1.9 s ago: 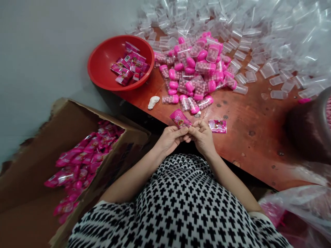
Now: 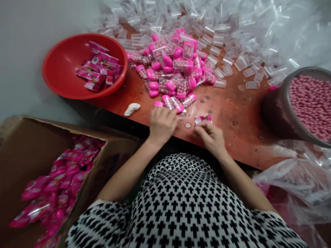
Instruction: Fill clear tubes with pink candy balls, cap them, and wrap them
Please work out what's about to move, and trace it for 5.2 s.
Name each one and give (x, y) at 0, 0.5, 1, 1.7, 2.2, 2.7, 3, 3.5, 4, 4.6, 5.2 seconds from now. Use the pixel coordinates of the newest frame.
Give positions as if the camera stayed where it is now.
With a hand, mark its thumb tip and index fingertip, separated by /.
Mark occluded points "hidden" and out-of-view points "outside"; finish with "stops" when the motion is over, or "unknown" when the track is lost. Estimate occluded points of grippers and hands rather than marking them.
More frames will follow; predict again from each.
stack of flat pink wrapper sleeves: (203, 120) (189, 132) (175, 124) (177, 126) (174, 125) (172, 124) stops
pink-capped candy tube: (159, 107) (154, 110) (154, 110) (154, 110) (154, 110) (153, 109) (150, 109) (150, 132) (153, 131) (154, 130) (156, 128)
pink printed wrapper sleeve: hidden hidden hidden hidden (172, 137) (145, 148) (129, 136) (129, 126) (132, 123) (133, 117) (143, 120)
left hand: (181, 118)/(177, 112) (188, 131)/(183, 124) (176, 129)/(174, 121) (177, 124)/(178, 122) (174, 138)/(176, 137) (147, 142)/(148, 147) (128, 134)/(128, 136) (126, 123)/(129, 126) (131, 121)/(135, 125) (140, 123)/(146, 125) (152, 125)/(155, 128)
right hand: (196, 127)/(194, 130) (185, 125)/(180, 120) (182, 112)/(177, 107) (185, 124)/(185, 115) (172, 136)/(173, 120) (151, 115)/(156, 112) (145, 113)/(154, 112) (142, 136)/(151, 131) (145, 134)/(153, 130) (149, 132)/(155, 130) (151, 132)/(159, 127)

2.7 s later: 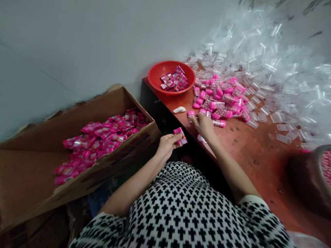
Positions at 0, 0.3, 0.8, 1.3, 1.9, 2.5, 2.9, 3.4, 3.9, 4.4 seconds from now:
stack of flat pink wrapper sleeves: (202, 139) (202, 139) (202, 139) (202, 139) (202, 139) (202, 139) (202, 139) (204, 133) stops
pink-capped candy tube: (192, 116) (189, 116) (186, 129) (187, 130) (189, 129) (191, 129) (186, 128) hidden hidden hidden
pink printed wrapper sleeve: (180, 136) (172, 124) (175, 118) (179, 117) (184, 113) (188, 118) (184, 121) hidden hidden hidden
left hand: (184, 133)/(180, 138) (172, 123)/(171, 124) (174, 116)/(175, 119) (180, 115)/(180, 119) (189, 118)/(187, 123) (194, 123)/(192, 128) (190, 127)/(189, 130) (198, 133)/(196, 125) (204, 134)/(207, 131) (200, 130)/(198, 135)
right hand: (192, 118)/(194, 119) (186, 116)/(192, 119) (184, 127)/(188, 128) (186, 127)/(189, 128) (189, 127)/(191, 129) (190, 127)/(194, 129) (187, 128)/(190, 129) (217, 130)/(217, 132) (213, 132)/(215, 131) (202, 126)/(202, 124)

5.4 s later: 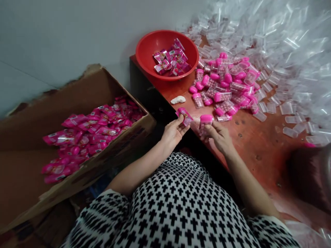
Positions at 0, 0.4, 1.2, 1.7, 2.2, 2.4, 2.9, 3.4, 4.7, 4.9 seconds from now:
stack of flat pink wrapper sleeves: (208, 125) (208, 125) (208, 125) (208, 125) (208, 125) (207, 127) (207, 129) (208, 132) (211, 128) (211, 128)
pink-capped candy tube: (206, 126) (198, 132) (200, 131) (198, 128) (184, 117) (118, 100) hidden hidden hidden hidden
pink printed wrapper sleeve: (184, 116) (190, 116) (198, 114) (196, 115) (181, 114) (115, 100) hidden hidden hidden hidden
pink-capped candy tube: (224, 118) (224, 118) (224, 118) (224, 118) (224, 118) (224, 118) (224, 118) (224, 118) (230, 119) (234, 118)
pink printed wrapper sleeve: hidden hidden hidden hidden hidden hidden hidden (208, 125) (194, 125) (196, 124)
left hand: (183, 115)/(182, 118) (191, 116)/(189, 120) (205, 123)/(197, 128) (204, 123)/(196, 128) (187, 123)/(186, 124) (131, 104)/(142, 106) (205, 129)/(208, 126) (208, 128)/(205, 119) (199, 121)/(194, 124) (195, 122)/(195, 123)
right hand: (207, 125)/(203, 128) (198, 131)/(194, 134) (201, 131)/(195, 133) (201, 130)/(198, 129) (197, 130)/(199, 129) (212, 125)/(211, 129) (226, 131)/(224, 135) (213, 124)/(217, 120) (225, 117)/(230, 121) (235, 122)/(242, 122)

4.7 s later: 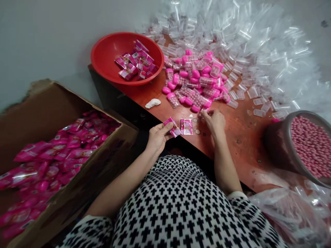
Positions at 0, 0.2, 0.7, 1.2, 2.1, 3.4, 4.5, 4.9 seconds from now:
pink-capped candy tube: (207, 112) (210, 111) (208, 125) (186, 132) (186, 131) (171, 130) hidden hidden
pink printed wrapper sleeve: (172, 127) (174, 124) (174, 123) (176, 119) (181, 116) (165, 125) hidden hidden
left hand: (175, 122)/(172, 125) (173, 123)/(174, 124) (171, 118)/(171, 121) (174, 116)/(173, 120) (190, 123)/(185, 128) (177, 133)/(174, 139) (188, 126)/(188, 122) (188, 125)/(189, 123)
right hand: (202, 111)/(209, 114) (212, 114)/(218, 112) (210, 124)/(208, 130) (187, 133)/(185, 136) (189, 131)/(184, 135) (176, 131)/(178, 131) (204, 127)/(203, 130) (199, 127)/(199, 130)

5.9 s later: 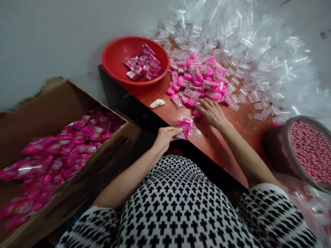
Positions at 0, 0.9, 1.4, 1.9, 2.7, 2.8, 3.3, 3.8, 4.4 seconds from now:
pink-capped candy tube: (199, 110) (189, 133) (191, 132) (190, 131) (189, 130) (188, 130) (188, 134) (186, 130) (88, 116)
pink printed wrapper sleeve: (183, 130) (181, 118) (186, 117) (189, 117) (187, 119) (186, 119) (183, 121) (183, 123) (83, 117)
left hand: (185, 128)/(182, 132) (184, 117)/(180, 122) (190, 120)/(186, 123) (195, 126)/(190, 130) (192, 127)/(188, 133) (191, 127)/(186, 134) (190, 127)/(184, 136) (191, 129)/(187, 136) (104, 116)/(121, 114)
right hand: (203, 110)/(196, 106) (187, 133)/(187, 138) (188, 131)/(187, 136) (188, 133)/(186, 137) (187, 133)/(186, 138) (187, 134)/(184, 139) (191, 137)/(185, 139) (189, 136)/(189, 138) (177, 133)/(178, 134)

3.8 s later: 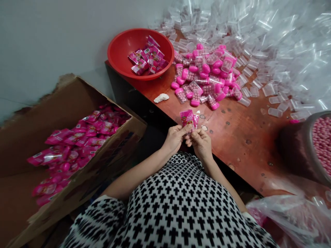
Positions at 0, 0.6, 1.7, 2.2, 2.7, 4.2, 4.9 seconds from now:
pink-capped candy tube: (188, 125) (93, 110) hidden hidden hidden hidden hidden
pink printed wrapper sleeve: (187, 118) (88, 111) hidden hidden hidden hidden hidden
pink-capped candy tube: (213, 102) (213, 102) (213, 102) (213, 102) (213, 102) (192, 123) (194, 128)
pink printed wrapper sleeve: hidden hidden hidden (193, 120) (187, 122) (186, 109) (192, 117)
left hand: (194, 125)/(190, 132) (108, 110)/(124, 109) (191, 122)/(192, 119) (192, 127)/(191, 129) (187, 121)/(183, 125) (191, 113)/(188, 115) (197, 118)/(192, 126)
right hand: (192, 132)/(193, 134) (180, 128)/(182, 130) (203, 126)/(203, 128) (192, 124)/(194, 118) (216, 102)/(205, 100) (190, 128)/(195, 122) (191, 129)/(190, 122)

